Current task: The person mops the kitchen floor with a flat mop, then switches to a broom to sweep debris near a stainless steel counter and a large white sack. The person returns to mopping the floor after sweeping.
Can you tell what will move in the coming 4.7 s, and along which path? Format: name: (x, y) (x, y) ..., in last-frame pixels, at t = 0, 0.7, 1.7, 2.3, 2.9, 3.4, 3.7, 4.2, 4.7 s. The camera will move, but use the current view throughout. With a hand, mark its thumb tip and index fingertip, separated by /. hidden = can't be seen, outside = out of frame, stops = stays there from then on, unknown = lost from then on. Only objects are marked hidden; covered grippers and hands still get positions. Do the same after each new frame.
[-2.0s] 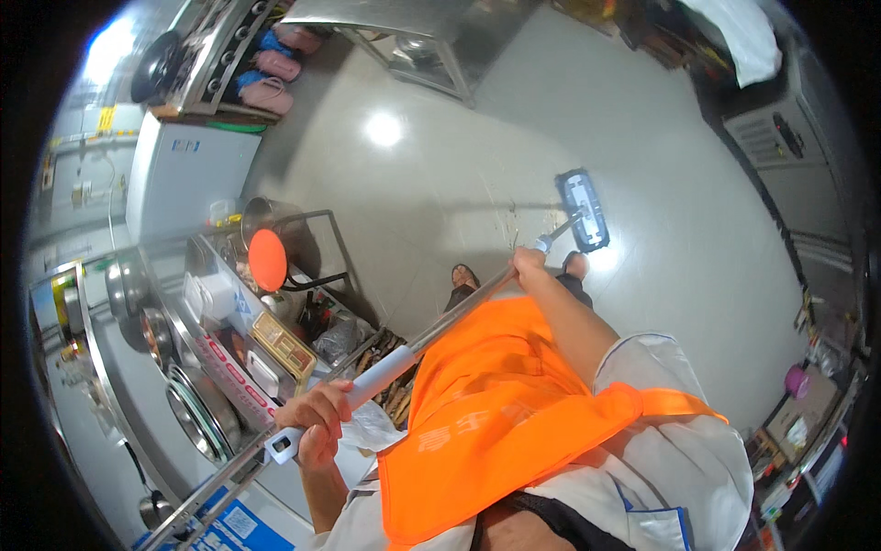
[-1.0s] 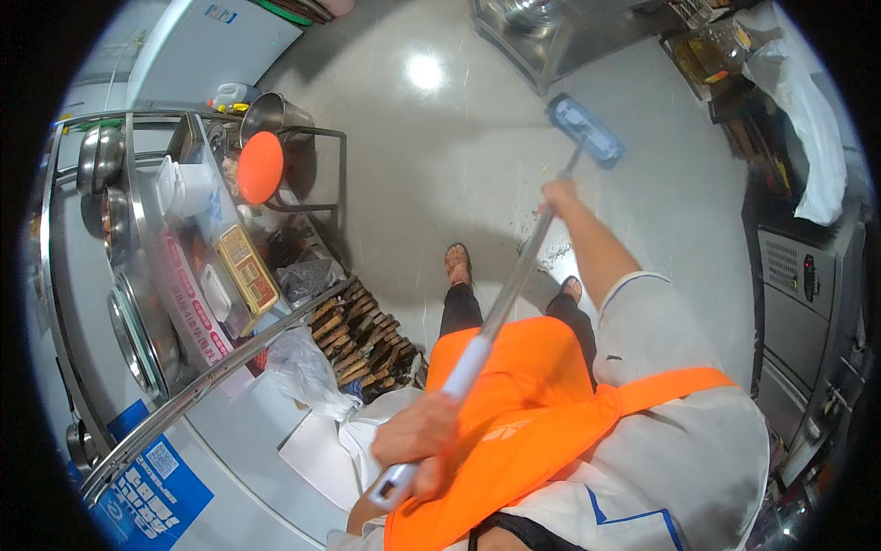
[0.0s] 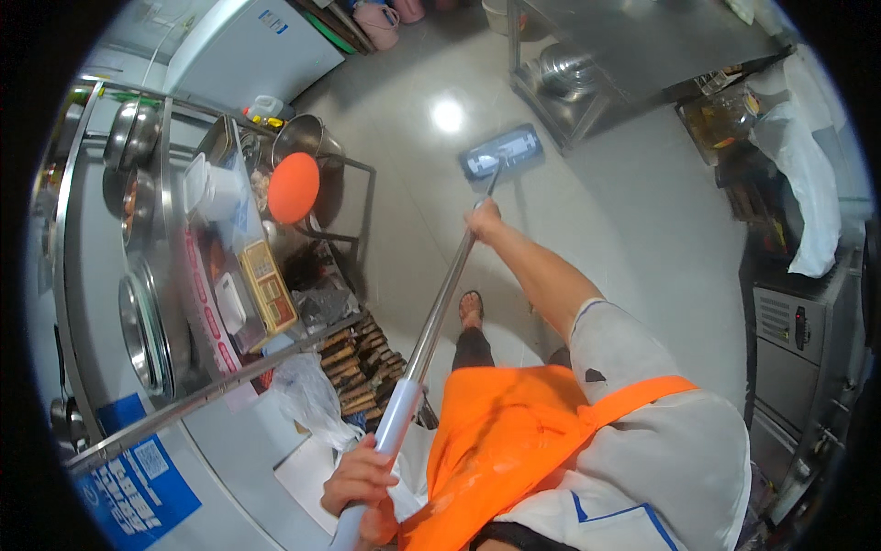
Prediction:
flat mop with steel handle: (464, 251) (445, 201) (425, 104) (390, 114) (352, 88) (421, 146) (420, 167) (357, 109) (375, 156)
left hand: (370, 500)/(372, 489) (260, 346)/(267, 360) (214, 115)/(217, 130) (213, 29)/(221, 43) (197, 16)/(196, 6) (262, 40)/(265, 30) (275, 76)/(281, 69) outside (250, 56)/(248, 57)
right hand: (464, 216)/(473, 206) (463, 189)/(474, 188) (452, 123)/(472, 126) (451, 160)/(452, 166) (386, 105)/(382, 110) (459, 176)/(452, 179) (471, 199)/(471, 207) (390, 142)/(396, 165) (417, 189)/(426, 212)

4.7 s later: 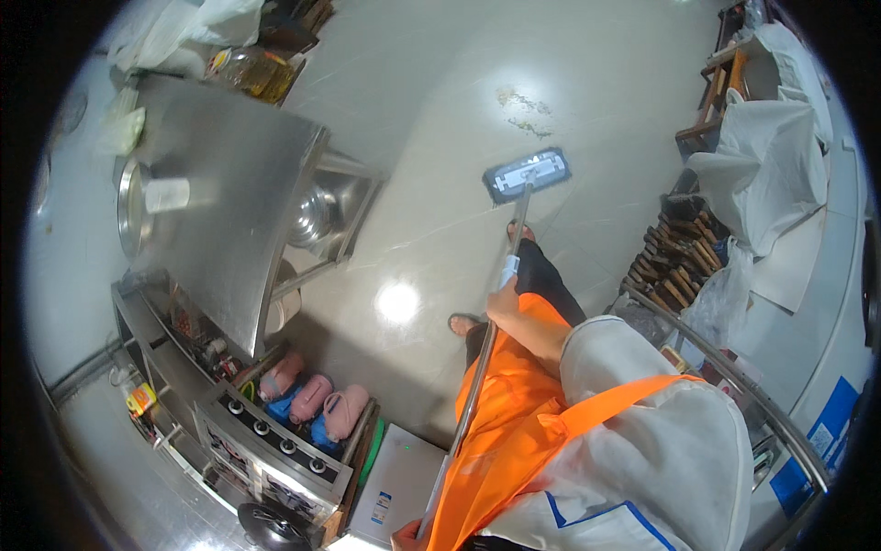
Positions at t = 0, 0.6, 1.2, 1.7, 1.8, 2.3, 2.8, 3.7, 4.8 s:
flat mop with steel handle: (487, 344) (480, 296) (532, 260) (513, 210) (507, 209) (489, 232) (575, 148) (574, 140) (651, 91)
left hand: (434, 516)/(434, 516) (306, 465)/(313, 443) (355, 350)/(364, 372) (335, 377)/(365, 400) (340, 399)/(372, 422) (323, 475)/(354, 480) (514, 215)/(510, 244) (444, 242)/(443, 276) (719, 68)/(711, 95)
right hand: (496, 291)/(513, 272) (494, 251)/(518, 243) (551, 229)/(546, 235) (520, 188)/(521, 194) (515, 187)/(516, 193) (501, 187)/(503, 194) (572, 140)/(574, 147) (561, 140)/(562, 142) (617, 106)/(615, 108)

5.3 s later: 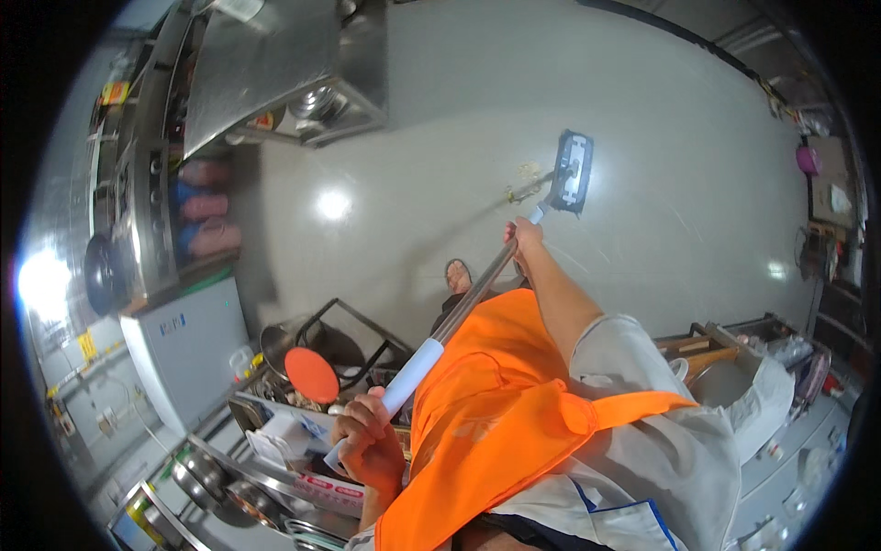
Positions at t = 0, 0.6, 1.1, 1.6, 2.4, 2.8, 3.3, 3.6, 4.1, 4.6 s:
flat mop with steel handle: (501, 262) (481, 312) (589, 250) (509, 264) (348, 298) (249, 319) (202, 208) (224, 131) (280, 58) outside
left hand: (358, 433)/(364, 442) (353, 550)/(376, 545) (492, 421)/(492, 421) (339, 510)/(370, 504) (175, 516)/(183, 511) (133, 492)/(143, 493) (80, 361)/(86, 365) (65, 251)/(67, 251) (101, 99)/(113, 96) (143, 108)/(153, 114)
right hand: (515, 221)/(519, 222) (486, 276)/(493, 270) (597, 222)/(595, 226) (515, 241)/(515, 247) (275, 293)/(278, 297) (179, 292)/(180, 298) (131, 188)/(130, 193) (153, 118)/(157, 118) (226, 28)/(225, 30) (219, 27)/(221, 32)

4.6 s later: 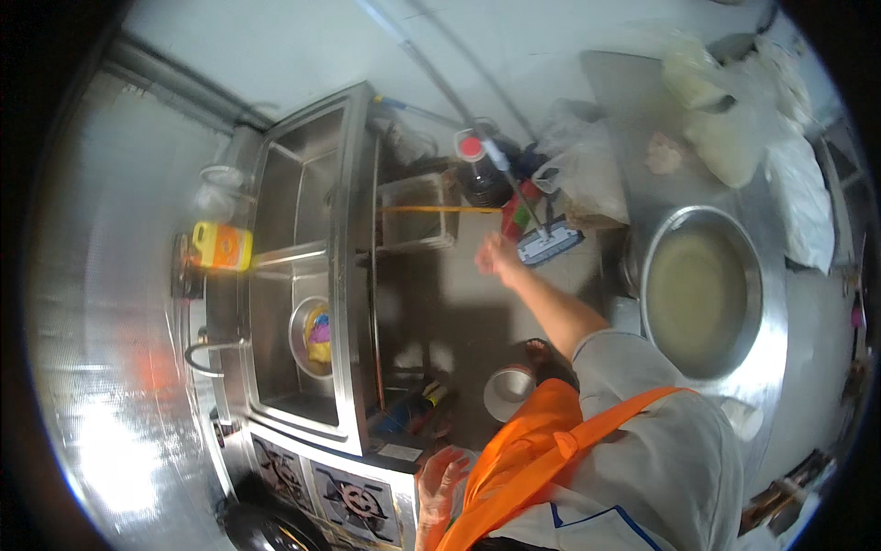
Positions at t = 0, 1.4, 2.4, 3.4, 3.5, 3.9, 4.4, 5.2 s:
right hand: (486, 237)/(484, 245) outside/(586, 547) (644, 541)/(637, 543) (739, 507)/(736, 509) (749, 499)/(746, 501) (797, 472)/(794, 473) (830, 457)/(829, 456) unknown

